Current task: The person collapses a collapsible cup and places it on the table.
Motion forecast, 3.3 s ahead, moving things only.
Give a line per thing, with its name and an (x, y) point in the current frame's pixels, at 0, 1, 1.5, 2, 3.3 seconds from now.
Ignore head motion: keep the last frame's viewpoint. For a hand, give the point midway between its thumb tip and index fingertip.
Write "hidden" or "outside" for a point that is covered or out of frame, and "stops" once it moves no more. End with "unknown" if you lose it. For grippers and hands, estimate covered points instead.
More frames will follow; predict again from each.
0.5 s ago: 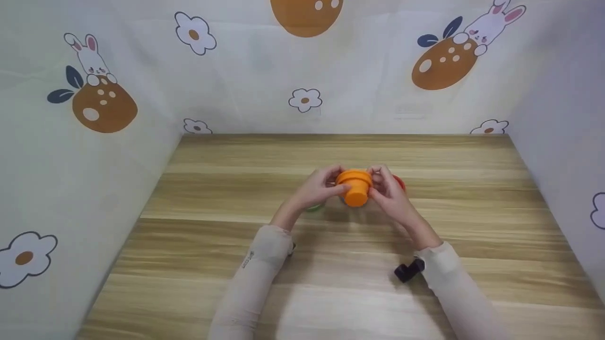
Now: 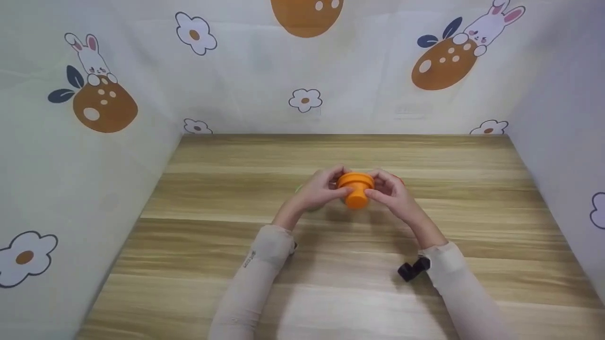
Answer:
orange collapsible cup: (356, 189) (355, 182) (354, 180) (355, 181) (350, 168)
left hand: (351, 187) (346, 178) (344, 179) (352, 181) (335, 168)
right hand: (360, 188) (359, 184) (359, 185) (359, 184) (358, 171)

